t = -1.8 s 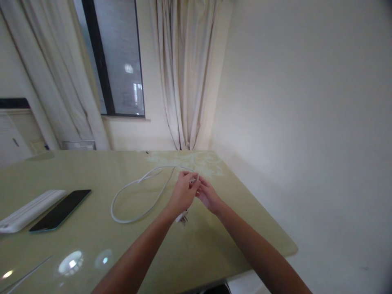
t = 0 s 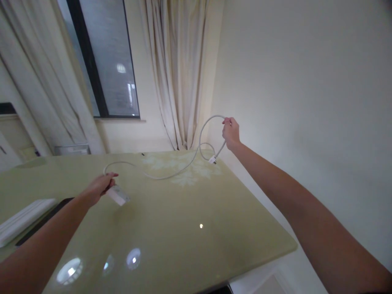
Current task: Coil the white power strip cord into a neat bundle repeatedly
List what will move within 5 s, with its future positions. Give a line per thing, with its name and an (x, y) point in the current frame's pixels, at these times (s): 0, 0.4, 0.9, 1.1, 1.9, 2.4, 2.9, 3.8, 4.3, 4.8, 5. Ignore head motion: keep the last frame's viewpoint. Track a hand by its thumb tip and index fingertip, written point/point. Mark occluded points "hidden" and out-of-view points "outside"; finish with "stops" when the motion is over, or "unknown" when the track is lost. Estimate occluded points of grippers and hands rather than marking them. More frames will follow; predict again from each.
white power strip with cord: (118, 195) (122, 203) (121, 202) (121, 202) (118, 202) (119, 200) (118, 208) (109, 199) (169, 201) (219, 197) (218, 198)
left hand: (120, 168)/(118, 176) (130, 177)/(128, 175) (189, 147)/(199, 149) (177, 149)/(178, 144) (170, 153)/(174, 165) (142, 152)/(144, 154) (155, 167)/(147, 177) (177, 175)/(173, 181) (90, 154)/(90, 160) (118, 161)/(122, 163) (139, 160)/(141, 171)

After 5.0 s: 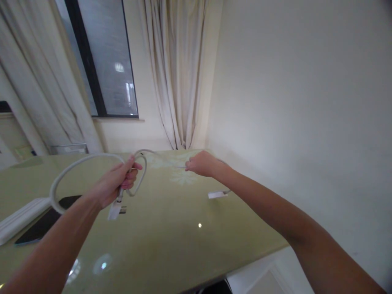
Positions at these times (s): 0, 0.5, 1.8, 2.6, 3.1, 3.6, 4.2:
white power strip with cord: (216, 194) (202, 216) (180, 151) (208, 158) (205, 151) (207, 149) (206, 171)
right hand: (187, 169)/(192, 168) (151, 189)/(152, 186) (173, 157)/(179, 156) (208, 133)/(209, 139) (191, 140)/(193, 142) (196, 139)/(197, 142) (201, 139)/(201, 145)

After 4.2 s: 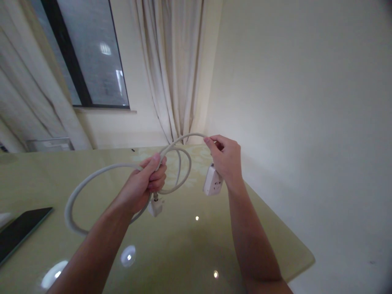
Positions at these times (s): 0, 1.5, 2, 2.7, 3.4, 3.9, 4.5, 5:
white power strip with cord: (213, 181) (137, 217) (182, 197) (194, 196) (187, 191) (205, 184) (215, 177) (207, 176)
left hand: (165, 155)/(164, 167) (136, 231)/(169, 235) (167, 176)/(155, 199) (157, 153)/(147, 166) (173, 172)/(174, 177) (189, 189)/(189, 176) (188, 189)/(191, 176) (191, 189)/(189, 181)

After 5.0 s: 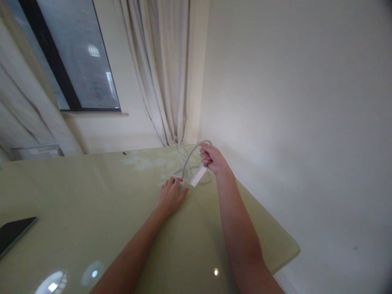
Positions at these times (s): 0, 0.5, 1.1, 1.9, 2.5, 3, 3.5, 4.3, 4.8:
white power strip with cord: (198, 176) (210, 153) (198, 158) (193, 167) (190, 165) (191, 174) (196, 172) (201, 154) (198, 170)
right hand: (198, 144)/(202, 147) (247, 134)/(241, 134) (234, 133)/(228, 135) (207, 127)/(202, 131) (223, 130)/(218, 133) (190, 133)/(188, 136) (193, 135)/(190, 136) (237, 135)/(236, 134) (208, 127)/(203, 129)

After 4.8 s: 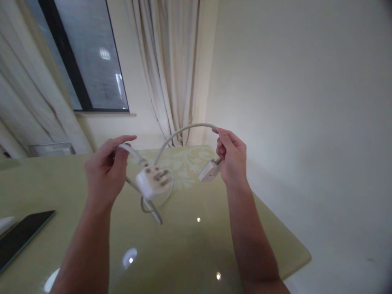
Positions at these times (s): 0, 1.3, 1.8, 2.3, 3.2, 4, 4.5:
white power strip with cord: (209, 171) (288, 126) (207, 164) (182, 156) (182, 127) (153, 153) (94, 189)
right hand: (220, 129)/(214, 131) (229, 188)/(243, 181) (255, 162)/(247, 174) (224, 142)/(208, 141) (204, 124)/(198, 126) (174, 149)/(161, 156) (170, 147)/(171, 153)

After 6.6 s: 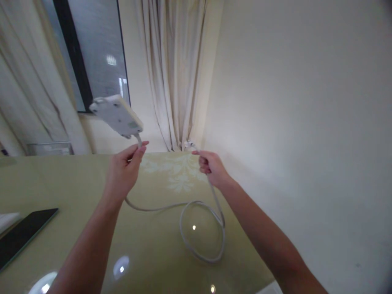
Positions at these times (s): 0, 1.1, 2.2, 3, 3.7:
white power strip with cord: (117, 116) (198, 153) (158, 175) (172, 213) (284, 166)
left hand: (145, 148)/(148, 144) (171, 155)/(168, 151) (154, 151)/(153, 149) (143, 149)/(142, 155) (81, 148)/(85, 166)
right hand: (195, 152)/(194, 154) (171, 151)/(167, 170) (156, 178)/(152, 167) (164, 184)/(162, 185) (264, 163)/(260, 173)

